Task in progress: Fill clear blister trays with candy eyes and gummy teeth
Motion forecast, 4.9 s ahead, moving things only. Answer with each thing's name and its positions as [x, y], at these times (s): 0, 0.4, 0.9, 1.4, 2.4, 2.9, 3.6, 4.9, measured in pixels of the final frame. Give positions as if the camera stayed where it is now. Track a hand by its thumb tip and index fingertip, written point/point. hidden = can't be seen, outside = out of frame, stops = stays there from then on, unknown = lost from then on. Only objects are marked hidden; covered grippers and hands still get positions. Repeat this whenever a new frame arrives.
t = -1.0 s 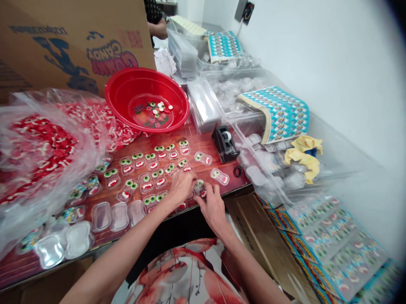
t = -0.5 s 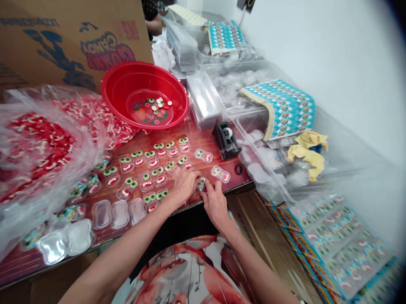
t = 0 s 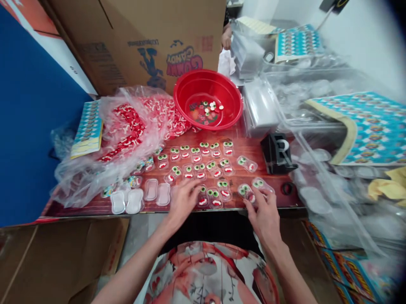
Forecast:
clear plastic blister lid: [176, 193] [176, 193] [176, 199] [182, 201] [192, 195] [192, 193] [191, 194] [190, 203]
left hand: [208, 187]/[211, 184] [162, 203]/[165, 200] [158, 204]/[161, 202] [179, 199]/[178, 180] [189, 203]/[196, 189] [190, 201]/[198, 189] [188, 201]/[196, 189] [192, 203]/[198, 197]
right hand: [248, 198]/[249, 188] [181, 213]/[178, 213] [183, 210]/[176, 212] [184, 211]/[181, 214] [188, 198]/[192, 198] stops

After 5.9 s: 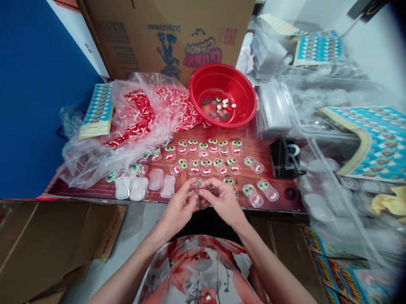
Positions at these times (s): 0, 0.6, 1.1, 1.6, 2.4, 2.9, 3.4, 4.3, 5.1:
clear plastic blister lid: [199, 193] [198, 194] [200, 195] [199, 195] [199, 194] [199, 195] [200, 198] [196, 196] [224, 212]
left hand: [202, 195]/[201, 182] [201, 197]/[198, 180] [203, 196]/[199, 184] [203, 196]/[199, 185] [203, 198]/[199, 182] [201, 198]/[199, 185] [199, 202]/[196, 180] [197, 205]/[195, 184] [222, 201]/[222, 210]
right hand: [199, 191]/[201, 192] [199, 198]/[200, 194] [198, 203]/[201, 196] [198, 203]/[201, 195] [199, 203]/[202, 195] [199, 204]/[199, 196] [200, 196]/[200, 198] [200, 202]/[201, 205] [231, 211]/[231, 209]

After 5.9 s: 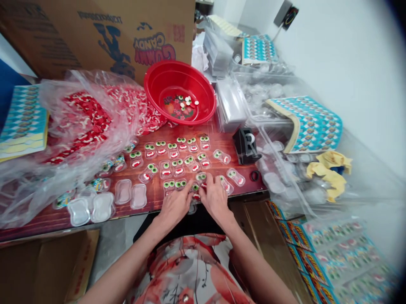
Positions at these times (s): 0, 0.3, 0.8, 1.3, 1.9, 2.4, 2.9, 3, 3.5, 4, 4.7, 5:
clear plastic blister lid: [190, 207] [186, 210] hidden hidden [186, 199] [191, 193] [190, 191] [188, 191] [191, 191] [192, 190] [187, 192] [187, 192]
left hand: [191, 194]/[191, 180] [186, 196]/[186, 183] [195, 184]/[199, 177] [189, 179]/[193, 176] [187, 192]/[186, 193] [180, 188]/[185, 182] [184, 187]/[185, 184] [183, 187]/[184, 184] [184, 187]/[186, 183] [185, 185]/[187, 179] [119, 204]/[124, 200] [127, 198]/[137, 190]
right hand: [203, 188]/[207, 176] [202, 188]/[206, 178] [204, 187]/[206, 178] [206, 189]/[209, 178] [186, 206]/[184, 190] [192, 198]/[195, 190] [189, 194]/[193, 190] [190, 196]/[192, 188] [192, 198]/[193, 185] [194, 197]/[193, 189] [144, 206]/[141, 208] [149, 207]/[139, 212]

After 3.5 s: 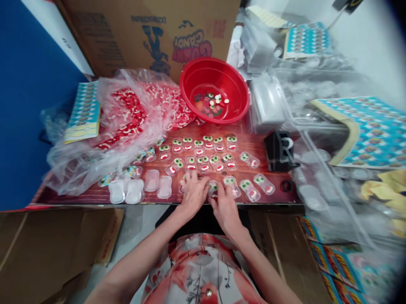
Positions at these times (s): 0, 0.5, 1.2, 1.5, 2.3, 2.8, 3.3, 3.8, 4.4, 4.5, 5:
clear plastic blister lid: [165, 187] [165, 187] [161, 185] [160, 186] [183, 187] [180, 189] [182, 194] [186, 196] stops
left hand: [206, 185]/[208, 181] [207, 183]/[209, 177] [147, 191]/[150, 188] [157, 187]/[164, 181] [185, 192]/[184, 175] [183, 191]/[186, 179] [185, 193]/[189, 188] [188, 196]/[191, 189] [190, 199]/[190, 185] [189, 199]/[189, 185] [188, 199]/[186, 180]
right hand: [213, 197]/[214, 184] [215, 197]/[214, 188] [167, 196]/[164, 198] [174, 199]/[165, 202] [185, 189]/[187, 188] [183, 190]/[185, 189] [184, 191]/[185, 189] [186, 194]/[188, 191] stops

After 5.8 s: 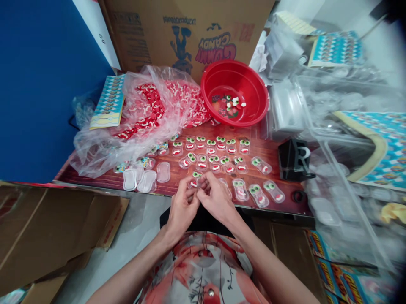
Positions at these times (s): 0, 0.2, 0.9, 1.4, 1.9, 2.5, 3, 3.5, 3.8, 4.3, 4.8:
clear plastic blister lid: [197, 190] [196, 188] [192, 179] [192, 177] [189, 177] [188, 178] [184, 179] [176, 181] [174, 181] [172, 184] [173, 184]
left hand: [199, 194]/[195, 180] [198, 197]/[196, 182] [187, 186]/[182, 172] [192, 190]/[187, 175] [188, 185]/[181, 174] [189, 190]/[183, 177] [185, 192]/[178, 179] [178, 192]/[171, 178] [178, 191]/[170, 178] [175, 187]/[176, 184] [179, 192]/[178, 181]
right hand: [201, 191]/[200, 185] [201, 192]/[199, 186] [191, 184]/[192, 183] [194, 182]/[191, 183] [191, 182]/[189, 182] [191, 185]/[187, 184] [184, 184]/[182, 185] [179, 184]/[177, 185] [177, 185]/[175, 185] [176, 189]/[174, 191] [181, 192]/[177, 193]

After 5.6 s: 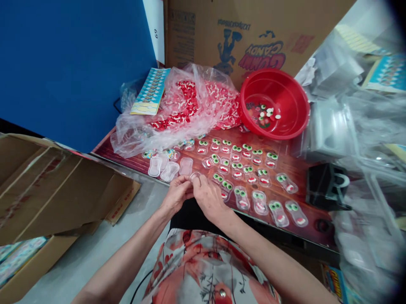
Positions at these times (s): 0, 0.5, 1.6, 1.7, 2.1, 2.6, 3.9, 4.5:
left hand: [196, 184]/[191, 183] [196, 183]/[191, 184] [192, 178]/[188, 174] [194, 178]/[191, 172] [199, 180]/[198, 168] [201, 179]/[202, 167] stops
right hand: [198, 186]/[194, 185] [197, 187]/[193, 185] [195, 186]/[189, 181] [198, 184]/[192, 181] [201, 185]/[197, 183] [201, 187]/[200, 184] stops

